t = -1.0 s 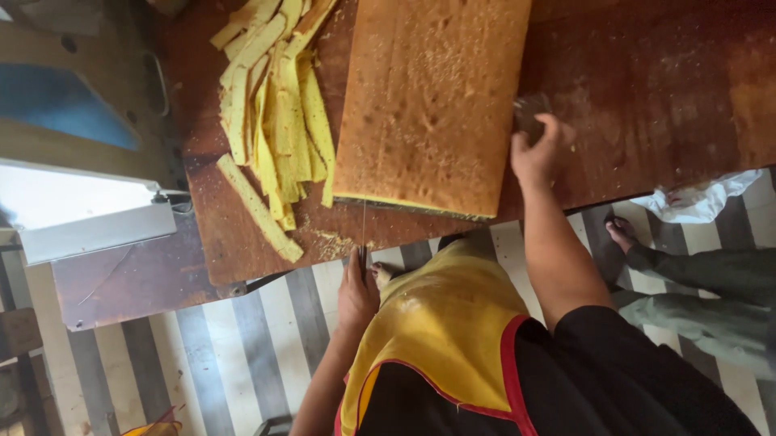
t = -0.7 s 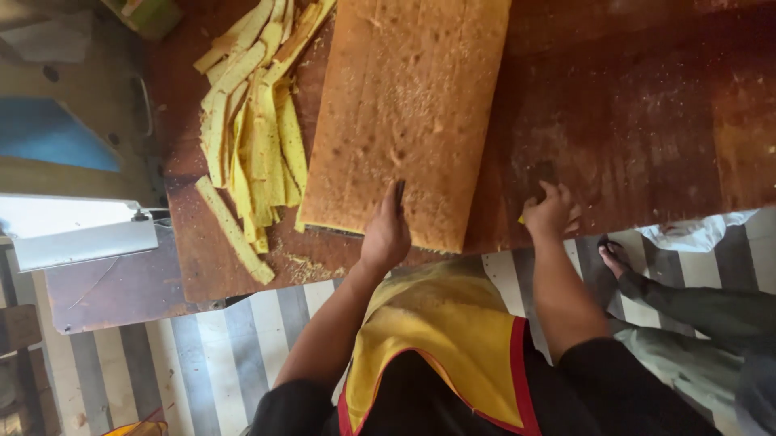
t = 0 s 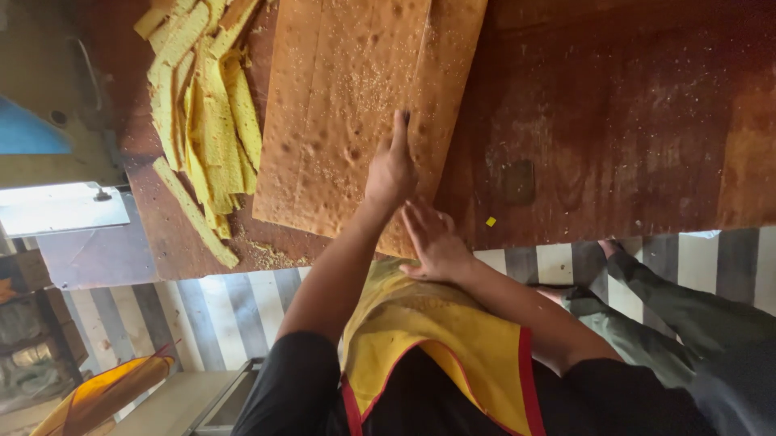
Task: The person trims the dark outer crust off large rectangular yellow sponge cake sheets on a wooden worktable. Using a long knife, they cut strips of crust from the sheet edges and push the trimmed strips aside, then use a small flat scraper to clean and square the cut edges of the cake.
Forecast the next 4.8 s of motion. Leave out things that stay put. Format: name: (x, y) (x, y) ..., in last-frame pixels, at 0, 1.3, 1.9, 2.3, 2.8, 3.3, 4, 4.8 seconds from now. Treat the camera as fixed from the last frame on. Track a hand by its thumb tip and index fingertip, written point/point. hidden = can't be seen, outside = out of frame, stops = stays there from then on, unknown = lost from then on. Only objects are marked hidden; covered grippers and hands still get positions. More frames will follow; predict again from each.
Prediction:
long knife with dark handle: (415, 75) (331, 311) (359, 57) (364, 63) (368, 35) (371, 29) (346, 180) (289, 273)
left hand: (401, 154)/(396, 109) (326, 370)/(316, 351) (357, 128)/(348, 93) (355, 133)/(347, 104) (360, 107)/(352, 70) (369, 92)/(359, 52) (349, 236)/(335, 197) (295, 323)/(279, 305)
right hand: (399, 267)/(403, 203) (381, 260)/(393, 203) (373, 253)/(370, 196) (371, 256)/(369, 196) (371, 254)/(370, 197) (370, 250)/(369, 197) (355, 249)/(369, 195) (332, 247)/(323, 198)

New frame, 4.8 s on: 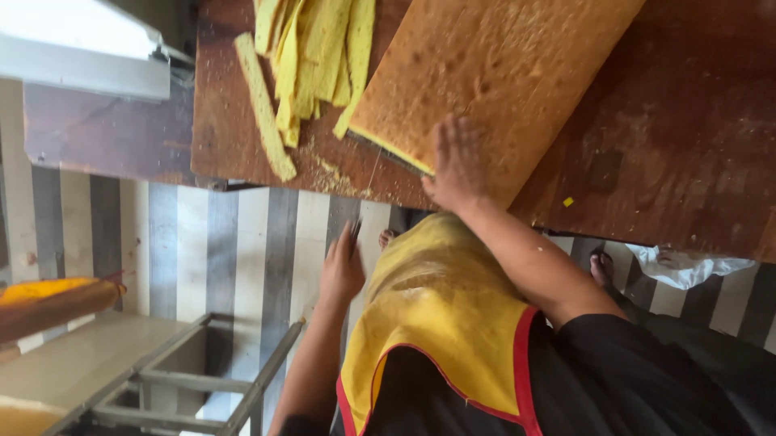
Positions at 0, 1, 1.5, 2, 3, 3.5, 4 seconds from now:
large rectangular sponge cake sheet: (495, 70) (495, 70) (495, 70) (495, 70) (495, 70) (497, 51) (531, 68)
long knife with dark handle: (367, 191) outside outside (402, 114) (284, 73) (327, 42) (390, 65)
small flat dark scraper: (604, 168) (604, 168) (604, 168) (604, 168) (609, 163) (574, 179) (522, 244)
left hand: (357, 246)/(348, 221) (442, 60)/(449, 10) (451, 39)/outside (392, 172)/(385, 124) (338, 170)/(329, 170) (349, 135)/(351, 139) (386, 154)/(402, 141)
right hand: (422, 176)/(441, 118) (423, 169)/(433, 109) (408, 163)/(432, 105) (402, 164)/(435, 101) (579, 173)/(604, 159) (557, 192)/(596, 164) (508, 239)/(519, 241)

